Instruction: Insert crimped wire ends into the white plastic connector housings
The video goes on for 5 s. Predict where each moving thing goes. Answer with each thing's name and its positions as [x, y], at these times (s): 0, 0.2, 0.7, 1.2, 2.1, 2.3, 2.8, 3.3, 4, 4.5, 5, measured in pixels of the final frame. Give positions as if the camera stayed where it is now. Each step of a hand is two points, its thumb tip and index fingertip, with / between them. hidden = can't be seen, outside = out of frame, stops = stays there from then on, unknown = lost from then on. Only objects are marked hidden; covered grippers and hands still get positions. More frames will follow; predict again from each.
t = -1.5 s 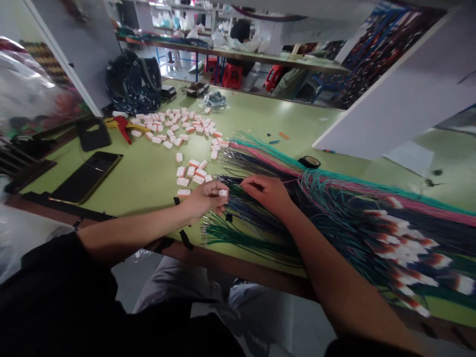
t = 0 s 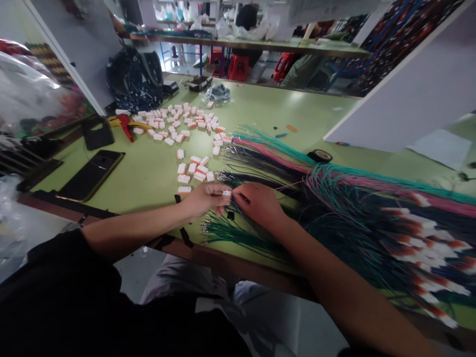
white and orange connector housing: [226, 193] [228, 193] [224, 192] [222, 191] [225, 190] [224, 190] [225, 191] [227, 194] [229, 189] [228, 182] [263, 151]
teal crimped wire: hidden hidden [295, 139] [321, 135] [238, 188] [239, 188] [238, 190] [236, 194] [237, 189] hidden hidden
left hand: [234, 200]/[234, 194] [235, 199]/[233, 193] [237, 198]/[227, 192] [232, 197]/[222, 193] [230, 196]/[228, 190] [230, 197]/[228, 189] [230, 198]/[230, 189] [231, 201]/[234, 192] [233, 195]/[233, 187] [230, 188]/[233, 178] [278, 165]/[280, 172]
right hand: [235, 192]/[233, 199] [237, 191]/[235, 197] [298, 145]/[290, 145] [316, 136]/[307, 143] [241, 185]/[234, 186] [244, 186]/[239, 190] [244, 189]/[241, 195] [240, 192]/[236, 197] [230, 197]/[230, 185] [241, 192]/[245, 195] [266, 171]/[263, 176]

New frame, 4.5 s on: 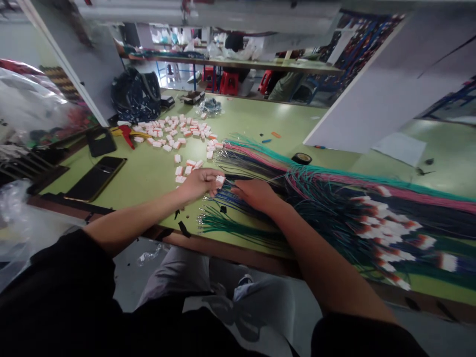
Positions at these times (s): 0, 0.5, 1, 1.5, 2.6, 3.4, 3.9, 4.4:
white and orange connector housing: [220, 179] [249, 153] [289, 164] [297, 162] [274, 156] [292, 155] stops
black tape roll: [302, 159] [302, 159] [302, 159] [302, 159] [299, 161] [293, 178] [297, 177] [298, 177]
left hand: [222, 184]/[225, 176] [261, 163]/[264, 168] [281, 180]/[280, 182] [279, 182]/[280, 184] [269, 174]/[268, 174] [277, 176]/[278, 175] stops
right hand: [232, 189]/[236, 192] [252, 170]/[251, 175] [279, 163]/[279, 171] [283, 159]/[295, 170] [306, 157]/[296, 162] [283, 173]/[276, 174] stops

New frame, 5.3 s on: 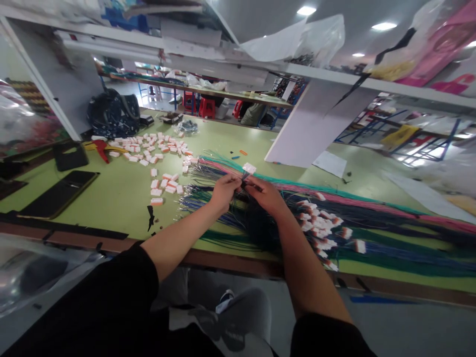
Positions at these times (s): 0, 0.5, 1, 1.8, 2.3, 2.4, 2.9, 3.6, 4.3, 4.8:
white and orange connector housing: [249, 169] [251, 171] [248, 173] [262, 175] [254, 173] [253, 170] [252, 175] [237, 167] [232, 172] [279, 180]
black tape roll: [254, 186] [245, 181] [236, 175] [248, 183] [244, 186] [246, 182] hidden hidden hidden hidden
right hand: [245, 186]/[238, 179] [246, 182]/[241, 183] [242, 184]/[238, 182] [250, 180]/[252, 181] [245, 180]/[245, 184] [241, 184]/[240, 184] [243, 187]/[239, 188] [233, 194]/[228, 198] [263, 171]/[262, 170] [272, 172]/[263, 166]

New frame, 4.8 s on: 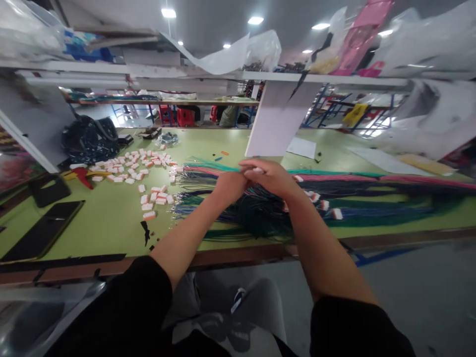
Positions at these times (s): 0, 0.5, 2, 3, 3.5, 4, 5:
white and orange connector housing: [257, 171] [285, 188] hidden hidden hidden hidden hidden
white and orange connector housing: [149, 215] [149, 215] [150, 214] [166, 219] [171, 236] [179, 240] [180, 239]
green crimped wire: hidden hidden hidden [225, 225] [194, 233] [194, 241] [191, 243]
left hand: [250, 179]/[244, 180] [272, 212]/[268, 195] [151, 216]/[156, 212] [163, 213]/[163, 221] [170, 229]/[175, 234] [179, 232]/[185, 229] [184, 227]/[185, 236]
right hand: [248, 165]/[241, 161] [290, 183]/[294, 182] [255, 189]/[257, 180] [226, 223]/[224, 227] [198, 232]/[193, 232] [197, 241]/[194, 245] [194, 242]/[191, 248]

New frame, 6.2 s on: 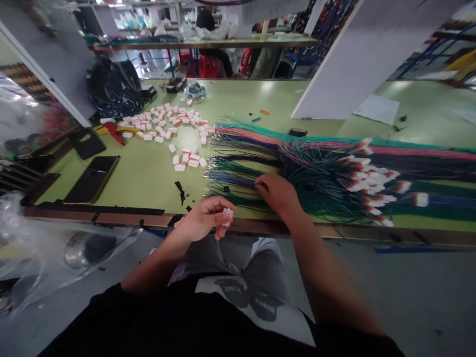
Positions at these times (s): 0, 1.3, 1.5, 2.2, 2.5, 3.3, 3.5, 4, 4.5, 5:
white and orange connector housing: [228, 214] [223, 198] [223, 198] [225, 202] [225, 201] [224, 200] [225, 200] [227, 204] [225, 200] [221, 196]
green crimped wire: [242, 218] hidden hidden hidden hidden hidden hidden [242, 209] [241, 205] hidden
blue crimped wire: [254, 183] [234, 203] [234, 203] [231, 204] [232, 205] [231, 203] [232, 203] [241, 206] [240, 202] hidden
dark green crimped wire: hidden hidden hidden hidden hidden hidden hidden [250, 167] [252, 166] [237, 195]
left hand: [232, 216]/[232, 211] [226, 200]/[227, 192] [227, 199]/[227, 192] [232, 201]/[229, 196] [231, 200]/[228, 195] [231, 198]/[228, 194] [232, 199]/[229, 195] [231, 206]/[231, 197] [231, 200]/[230, 194] [227, 198]/[226, 190]
right hand: [257, 184]/[254, 187] [239, 203]/[237, 211] [239, 204]/[238, 211] [234, 206]/[235, 214] [236, 205]/[236, 213] [234, 203]/[236, 213] [232, 204]/[233, 214] [253, 167]/[250, 171] [254, 167]/[248, 169] [242, 197]/[240, 203]

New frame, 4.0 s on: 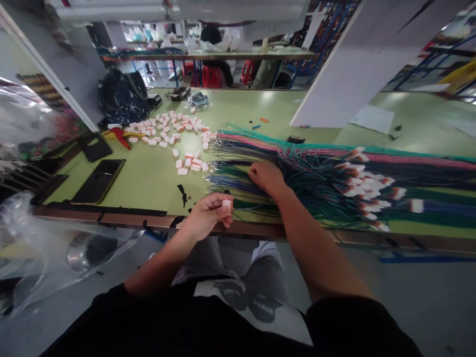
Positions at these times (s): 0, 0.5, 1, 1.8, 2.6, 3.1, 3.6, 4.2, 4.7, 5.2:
white and orange connector housing: [227, 205] [225, 202] [222, 198] [223, 198] [228, 207] [229, 205] [223, 197] [226, 185] stops
dark green crimped wire: [250, 172] [252, 171] [237, 197] [236, 202] [235, 210] [243, 207] hidden hidden hidden hidden
black crimped wire: hidden hidden hidden hidden hidden [257, 163] [241, 170] [237, 184] stops
left hand: [231, 207]/[231, 199] [231, 202]/[230, 197] [227, 200]/[226, 192] [228, 200]/[227, 193] [238, 208]/[233, 201] [236, 207]/[233, 200] [230, 198]/[227, 193] [233, 187]/[227, 180] stops
right hand: [253, 171]/[250, 175] [253, 172]/[248, 173] [242, 199]/[240, 205] [243, 203]/[240, 211] [237, 208]/[238, 216] [259, 163]/[256, 165] [243, 173]/[240, 170] [239, 183]/[238, 185] [241, 183]/[242, 188] [243, 185]/[244, 190]

